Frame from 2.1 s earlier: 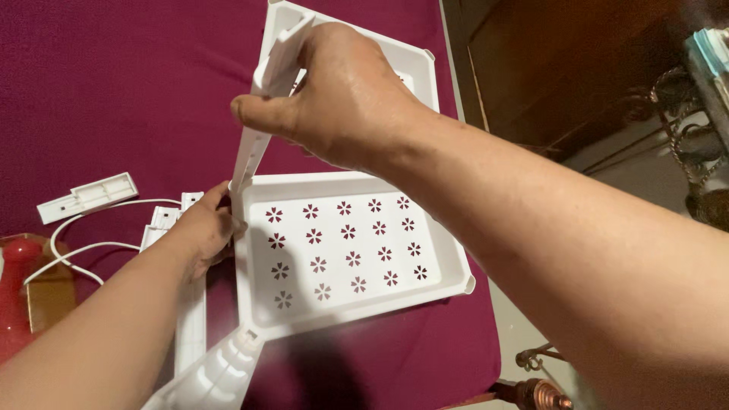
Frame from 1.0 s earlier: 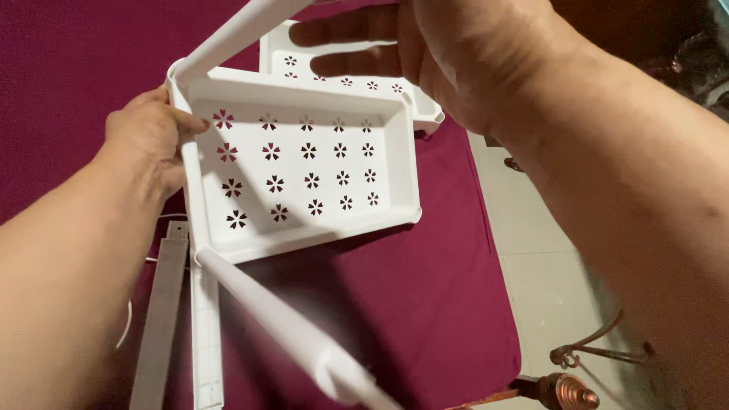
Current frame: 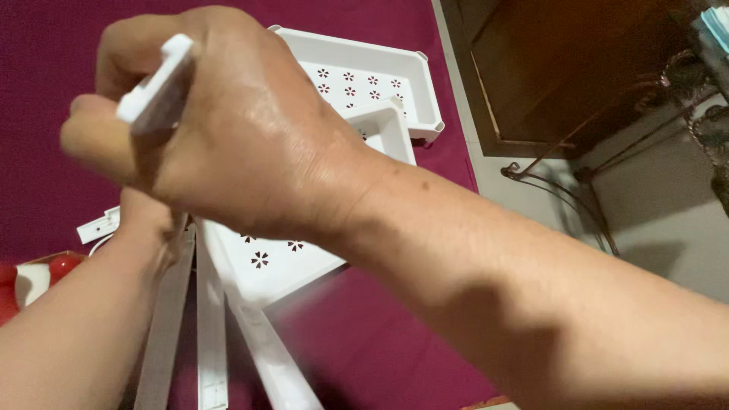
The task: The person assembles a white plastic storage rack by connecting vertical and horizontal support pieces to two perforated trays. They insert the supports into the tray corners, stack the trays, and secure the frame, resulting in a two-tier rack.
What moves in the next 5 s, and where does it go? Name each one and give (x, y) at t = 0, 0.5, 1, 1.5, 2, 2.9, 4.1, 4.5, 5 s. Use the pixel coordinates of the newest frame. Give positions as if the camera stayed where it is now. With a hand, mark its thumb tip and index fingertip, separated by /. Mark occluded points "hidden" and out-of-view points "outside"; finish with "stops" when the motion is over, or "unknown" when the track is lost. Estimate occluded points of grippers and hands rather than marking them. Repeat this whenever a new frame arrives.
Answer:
white perforated tray: (285, 248) (270, 239) (301, 221) (312, 224) (316, 207) (325, 206) (325, 206) (325, 206) (262, 214)
white plastic support post: (160, 97) (194, 154) stops
white plastic support post: (279, 364) (279, 364) (210, 394) (168, 354) (191, 316) (106, 275) stops
white plastic support post: (212, 330) (212, 330) (212, 330) (212, 330) (212, 330) (135, 307) hidden outside (502, 218)
left hand: (194, 156)/(193, 161) (166, 159)/(177, 180) (179, 209)/(189, 217) (200, 280)/(222, 284) (225, 298)/(247, 289) (182, 354)/(144, 347) outside (409, 284)/(425, 318) (361, 263)/(348, 252)
right hand: (70, 115)/(128, 139) (137, 170)/(168, 99) (278, 393)/(217, 337) (216, 364)/(216, 336) (209, 330)/(215, 315) (297, 317)/(295, 283) (315, 397)/(270, 319) (394, 301)/(379, 279) (505, 166)/(496, 171)

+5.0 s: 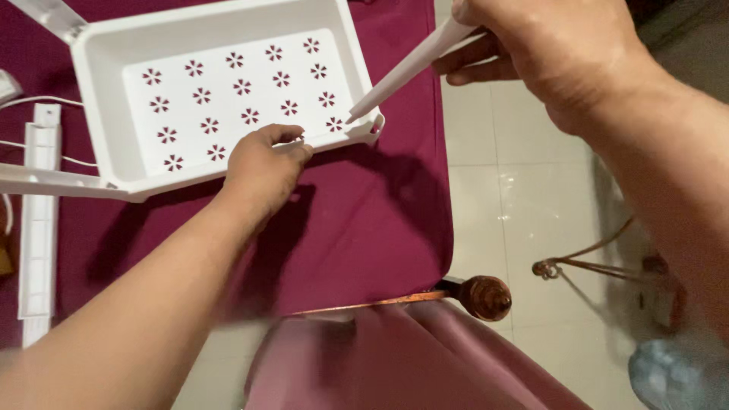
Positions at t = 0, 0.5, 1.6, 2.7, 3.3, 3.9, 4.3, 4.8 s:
white perforated tray: (228, 97) (208, 106) (197, 103) (219, 114) (213, 91) (223, 102) (247, 90) (219, 114)
white plastic support post: (412, 65) hidden (379, 48) (361, 92) (380, 88) (390, 15) (383, 61) (381, 65)
left hand: (307, 151)/(299, 139) (323, 141)/(309, 130) (364, 133)/(354, 98) (370, 104)/(357, 105) (405, 29)/(393, 51) (426, 41)/(409, 78) (422, 76)/(405, 101) (357, 144)/(357, 130)

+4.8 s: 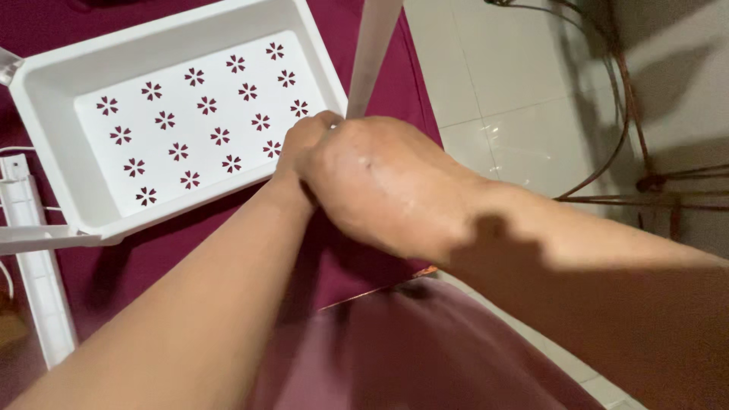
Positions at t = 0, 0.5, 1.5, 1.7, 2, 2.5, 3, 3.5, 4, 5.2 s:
white perforated tray: (188, 120) (215, 117) (214, 113) (200, 110) (182, 114) (87, 105) (61, 127) (54, 104) (86, 102) (123, 88)
white plastic support post: (374, 51) (484, 53) (510, 129) (507, 92) (468, 38) outside (260, 41) (300, 43) outside (277, 48)
left hand: (343, 135)/(341, 120) (273, 198)/(261, 179) (252, 208)/(239, 185) (244, 203)/(231, 184) (219, 213)/(152, 179) (130, 205)/(210, 186) (46, 217)/(138, 207) (45, 211)/(130, 195) (115, 199)/(163, 195) (207, 173)/(239, 179)
right hand: (351, 187)/(342, 186) (392, 153)/(390, 133) (380, 166)/(388, 153) (379, 159)/(388, 145) (350, 168)/(347, 152) (197, 221)/(212, 201) (100, 281)/(146, 258) (125, 263)/(154, 252) (138, 248)/(153, 228) (199, 229)/(187, 215)

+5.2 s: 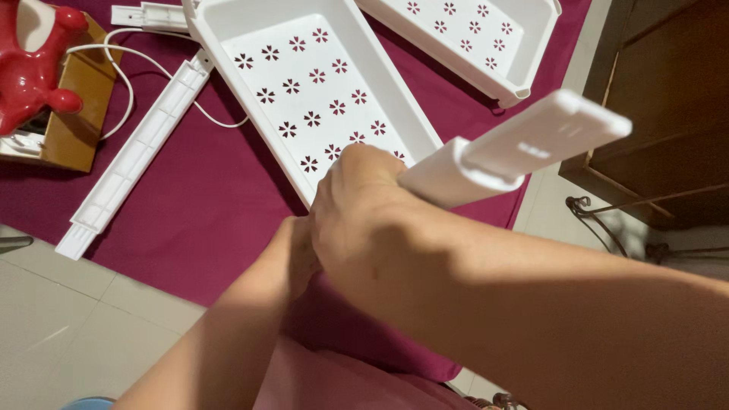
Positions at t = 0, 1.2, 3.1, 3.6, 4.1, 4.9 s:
white perforated tray: (313, 97) (331, 113) (371, 188) (360, 114) (339, 105) (287, 98)
white plastic support post: (484, 165) (506, 239) stops
white plastic support post: (139, 150) (139, 150) (325, 8) (424, 47) (500, 77) (494, 161)
left hand: (328, 191)/(340, 207) (348, 216)/(357, 220) (256, 89)/(290, 138) (347, 163)/(345, 162) (330, 217)/(340, 198) (150, 130)/(179, 93)
right hand: (337, 248)/(325, 228) (400, 259)/(405, 245) (268, 15)/(274, 65) unknown

